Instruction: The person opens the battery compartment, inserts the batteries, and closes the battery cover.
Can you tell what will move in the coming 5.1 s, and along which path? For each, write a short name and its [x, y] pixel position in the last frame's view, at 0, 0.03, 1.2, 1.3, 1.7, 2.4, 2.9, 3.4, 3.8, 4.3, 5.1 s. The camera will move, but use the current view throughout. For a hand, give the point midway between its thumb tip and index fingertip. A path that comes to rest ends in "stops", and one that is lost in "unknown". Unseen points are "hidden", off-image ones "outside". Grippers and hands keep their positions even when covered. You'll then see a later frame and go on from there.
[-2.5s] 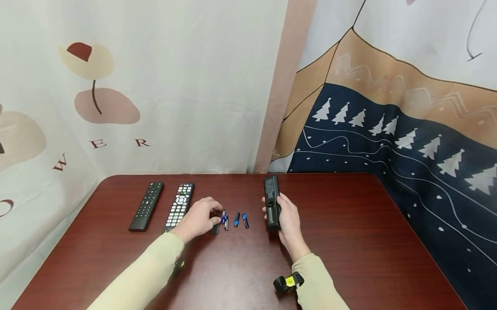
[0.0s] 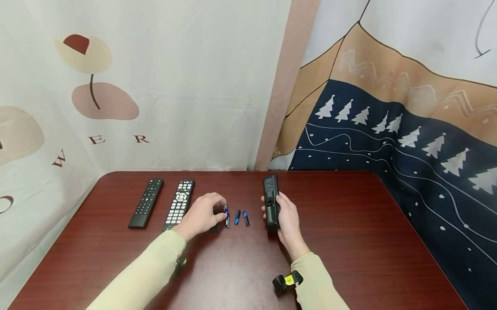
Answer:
blue and silver battery: [226, 211] [226, 211] [238, 209] [239, 209] [245, 208] [254, 209] [260, 211] [262, 212] [264, 214] stops
left hand: [219, 211] [219, 210] [232, 210] [233, 210] [239, 211] [248, 212] [254, 214] [256, 215] stops

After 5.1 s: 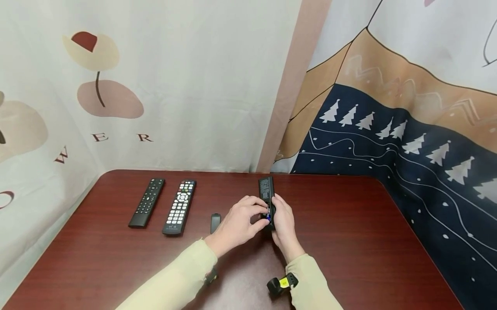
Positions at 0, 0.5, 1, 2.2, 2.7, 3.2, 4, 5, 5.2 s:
left hand: [262, 218] [262, 217] [262, 218] [259, 218] [253, 216] [245, 214] [236, 213] [227, 219] [226, 220]

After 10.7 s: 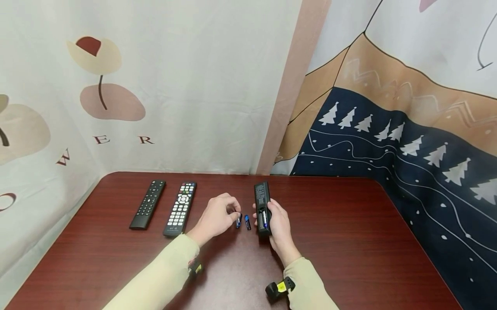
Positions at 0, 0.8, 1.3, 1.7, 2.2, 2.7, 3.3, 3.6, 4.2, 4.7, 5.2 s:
blue and silver battery: [238, 220] [247, 220] [253, 220] [256, 221] [257, 221] [259, 221] [262, 217] [264, 218] [267, 219] stops
left hand: [232, 215] [241, 213] [246, 214] [249, 215] [249, 215] [252, 216] [258, 218] [262, 221] stops

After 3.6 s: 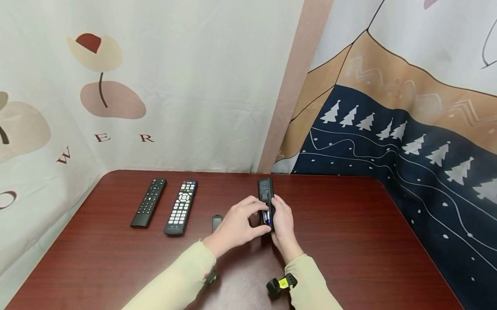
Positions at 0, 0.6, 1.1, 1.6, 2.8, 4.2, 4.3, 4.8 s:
left hand: [263, 220] [263, 221] [264, 221] [266, 220] [255, 220] [228, 214] [228, 214] [221, 217]

